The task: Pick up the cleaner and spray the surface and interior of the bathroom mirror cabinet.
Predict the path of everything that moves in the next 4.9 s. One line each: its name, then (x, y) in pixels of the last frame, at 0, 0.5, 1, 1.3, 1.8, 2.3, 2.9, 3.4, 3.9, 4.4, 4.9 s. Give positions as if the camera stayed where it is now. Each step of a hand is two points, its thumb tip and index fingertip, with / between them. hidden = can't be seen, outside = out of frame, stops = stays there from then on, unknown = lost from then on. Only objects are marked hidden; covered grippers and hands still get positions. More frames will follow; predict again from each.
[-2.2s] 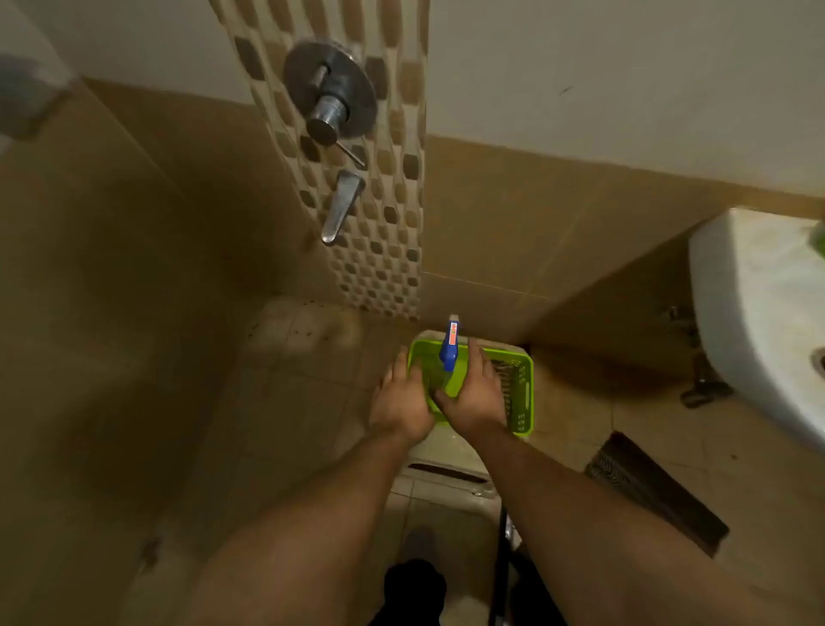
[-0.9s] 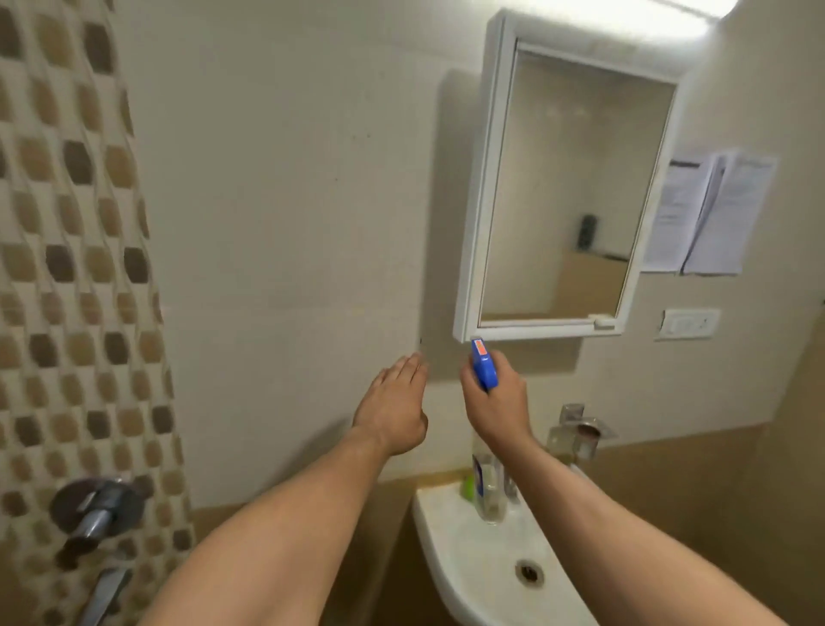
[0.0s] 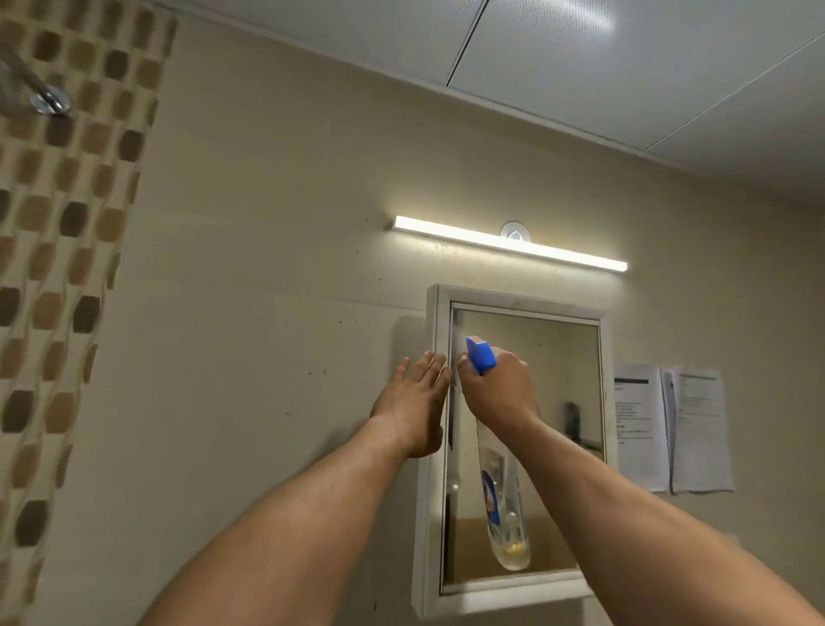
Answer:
clear spray bottle with blue trigger: (498, 458) (541, 421) (604, 430) (627, 434) (623, 555) (502, 582) outside outside outside outside outside
left hand: (429, 415)/(450, 356) (441, 391)/(452, 335) (469, 376)/(481, 325) (470, 377)/(469, 331) (448, 427)/(446, 378) (435, 451)/(430, 397) (442, 516)/(447, 456) (468, 536)/(472, 473) (461, 541)/(460, 475) (417, 583)/(424, 516) (424, 625)/(441, 551)
right hand: (463, 353)/(470, 373) (520, 321)/(525, 340) (580, 332)/(588, 353) (614, 338)/(619, 361) (602, 444)/(607, 471) (483, 463)/(484, 481) outside (693, 625)/outside (668, 597)/outside outside outside

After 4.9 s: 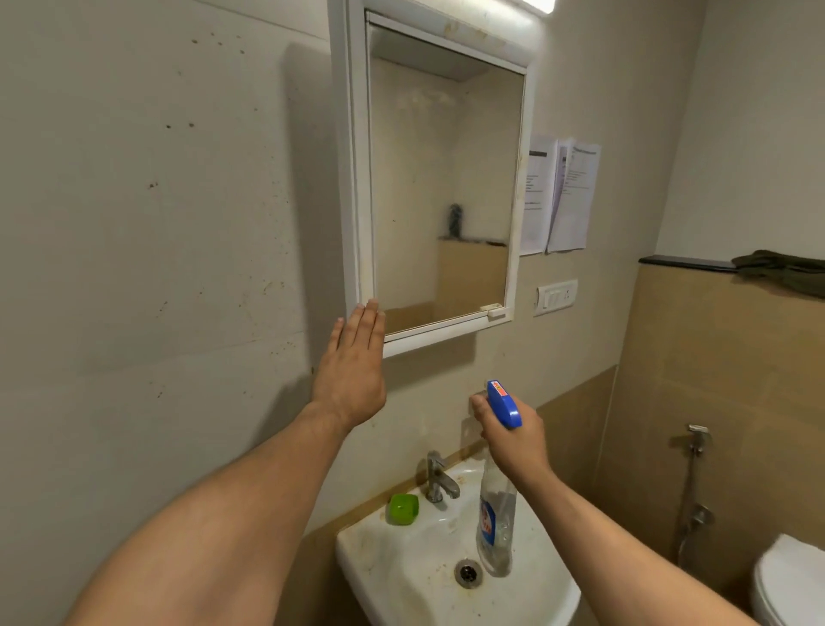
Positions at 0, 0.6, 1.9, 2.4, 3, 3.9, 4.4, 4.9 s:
clear spray bottle with blue trigger: (498, 488) (571, 440) (678, 391) (617, 344) (549, 306) (563, 182) (568, 206) (574, 252)
white mirrored cabinet door: (445, 183) (447, 207) (598, 160) (480, 180) (402, 199) stops
left hand: (368, 366)/(377, 309) (506, 340)/(509, 316) (584, 331)/(583, 338) (547, 376)/(528, 402) (468, 271)/(446, 230) (542, 144)/(548, 90) (531, 166)/(532, 116) (547, 209)/(539, 170)
right hand: (476, 398)/(482, 416) (549, 362)/(553, 380) (648, 326)/(642, 345) (606, 265)/(588, 289) (531, 228)/(521, 243) (572, 100)/(565, 120) (571, 131)/(566, 144) (567, 189)/(561, 203)

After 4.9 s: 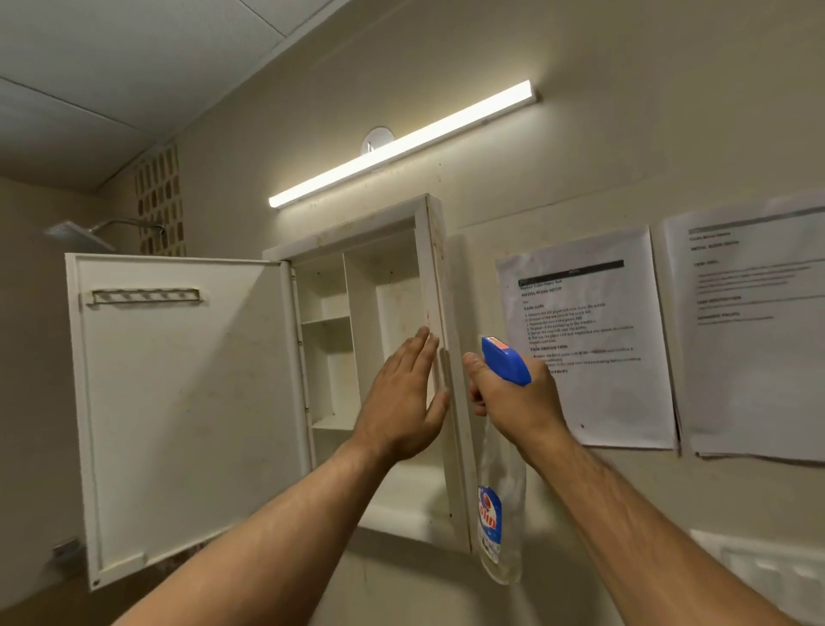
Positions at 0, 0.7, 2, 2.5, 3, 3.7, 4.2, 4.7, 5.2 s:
clear spray bottle with blue trigger: (501, 467) (516, 576) outside (481, 511) (373, 362) (307, 362) (361, 412) (373, 484) (367, 550)
left hand: (449, 382)/(433, 329) (448, 483)/(421, 428) (424, 531)/(424, 462) (394, 422)/(390, 361) (329, 331)/(319, 279) (285, 313)/(273, 264) (314, 346)/(307, 299) (321, 408)/(322, 356) (322, 421)/(323, 370)
right hand: (469, 352)/(473, 375) (476, 443)/(482, 472) (490, 529)/(496, 560) (435, 386)/(442, 406) (334, 256)/(353, 275) (266, 274)/(282, 296) (346, 305)/(357, 319) (361, 385)/(370, 404) (360, 431)/(375, 447)

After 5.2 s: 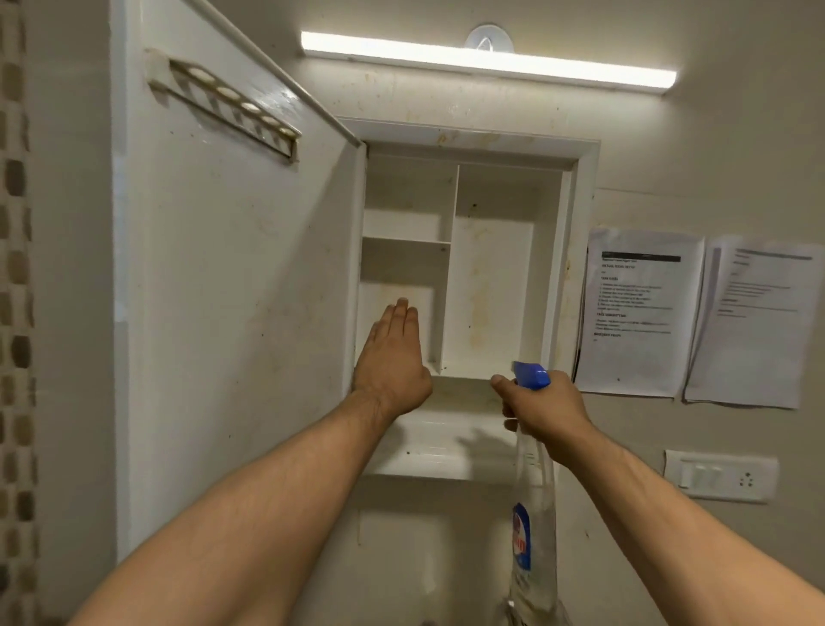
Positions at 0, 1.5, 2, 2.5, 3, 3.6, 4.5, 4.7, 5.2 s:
clear spray bottle with blue trigger: (534, 497) (447, 333) (455, 560) (511, 572) outside outside (434, 380) (429, 377) (397, 486)
left hand: (413, 364)/(408, 304) (370, 295)/(368, 229) (361, 434)/(369, 367) (373, 485)/(376, 414) (422, 511)/(428, 441) (376, 533)/(374, 458) (319, 282)/(321, 195) (287, 312)/(277, 214) (265, 375)/(264, 261)
right hand: (494, 378)/(506, 396) (415, 229)/(431, 248) (412, 456)/(425, 467) (488, 453)/(498, 480) (520, 496)/(528, 525) (420, 515)/(432, 538) (398, 254)/(400, 280) (386, 246)/(393, 290) (348, 355)/(362, 387)

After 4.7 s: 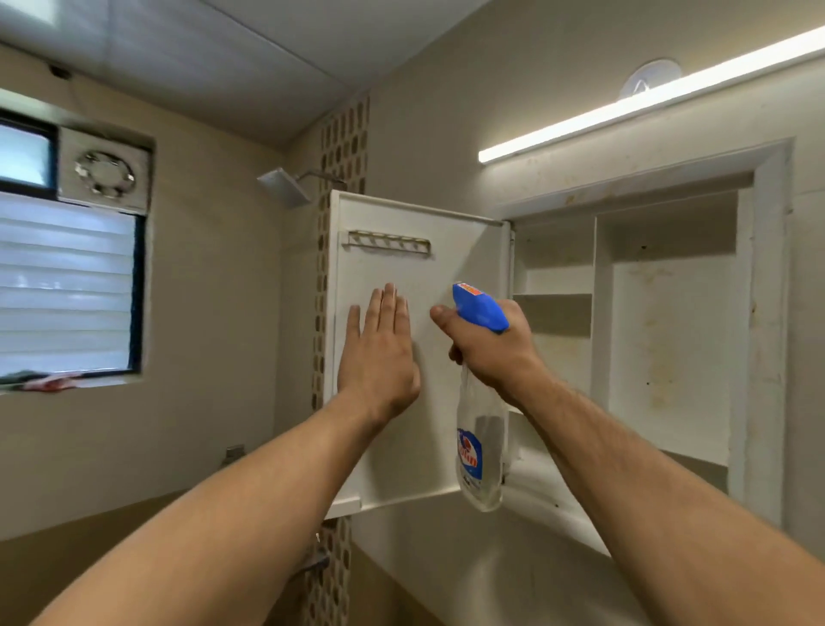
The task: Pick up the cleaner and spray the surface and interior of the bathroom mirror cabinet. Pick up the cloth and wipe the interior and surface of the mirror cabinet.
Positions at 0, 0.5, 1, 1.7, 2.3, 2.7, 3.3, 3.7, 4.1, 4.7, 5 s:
clear spray bottle with blue trigger: (481, 407) (454, 490) (485, 553) outside outside outside outside outside outside outside outside
white mirrored cabinet door: (423, 351) (423, 351) (423, 351) (423, 351) (418, 335) (423, 340) (351, 480) stops
left hand: (398, 350)/(396, 292) (375, 386)/(378, 320) (399, 468)/(407, 409) (420, 558)/(411, 495) (328, 486)/(314, 479) (331, 490)/(333, 497) (307, 530)/(283, 517) outside outside outside outside
right hand: (436, 307)/(458, 337) (428, 381)/(439, 407) (459, 441)/(463, 459) (481, 508)/(481, 525) (391, 541)/(405, 572) (397, 548)/(410, 578) (434, 619)/outside outside outside outside outside

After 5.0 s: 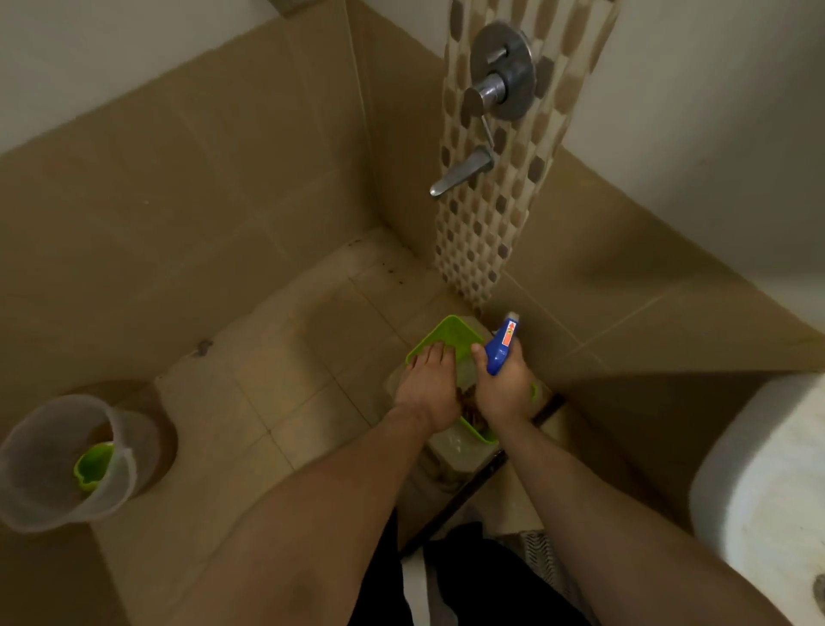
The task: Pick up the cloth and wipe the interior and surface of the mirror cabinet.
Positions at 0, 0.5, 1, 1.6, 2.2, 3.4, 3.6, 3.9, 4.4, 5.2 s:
clear spray bottle with blue trigger: (494, 372) (447, 343) (460, 344) (456, 337) stops
brown striped cloth: (472, 413) (472, 413) (472, 413) (493, 387) (493, 388) outside outside outside outside outside
left hand: (459, 390)/(448, 343) (425, 369)/(435, 333) (429, 373)/(445, 347) (477, 395)/(481, 387) (476, 389)/(463, 387) outside outside outside outside unknown
right hand: (477, 345)/(489, 343) (438, 327)/(456, 317) (448, 340)/(466, 329) (478, 398)/(485, 387) (482, 396)/(480, 399) outside outside outside outside outside

